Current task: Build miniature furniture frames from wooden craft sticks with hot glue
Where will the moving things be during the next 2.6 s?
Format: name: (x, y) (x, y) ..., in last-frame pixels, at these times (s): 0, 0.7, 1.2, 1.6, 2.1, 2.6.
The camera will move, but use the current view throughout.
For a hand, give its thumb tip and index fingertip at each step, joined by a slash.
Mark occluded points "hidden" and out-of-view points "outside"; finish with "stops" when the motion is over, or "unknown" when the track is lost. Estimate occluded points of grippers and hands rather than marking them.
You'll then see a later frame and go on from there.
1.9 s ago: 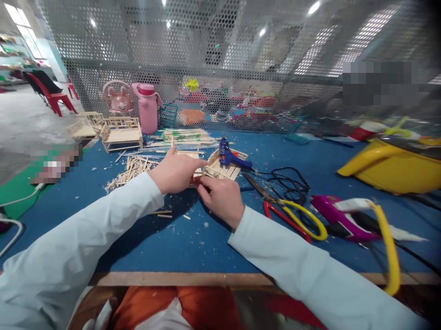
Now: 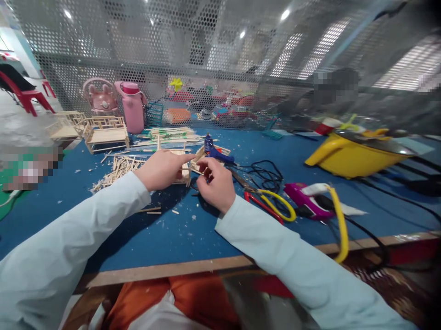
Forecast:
right hand: (200, 178)/(192, 165) (187, 179)/(185, 182) (186, 178)/(184, 182) (184, 177)/(185, 182) (181, 180)/(182, 182) (181, 181)/(184, 183)

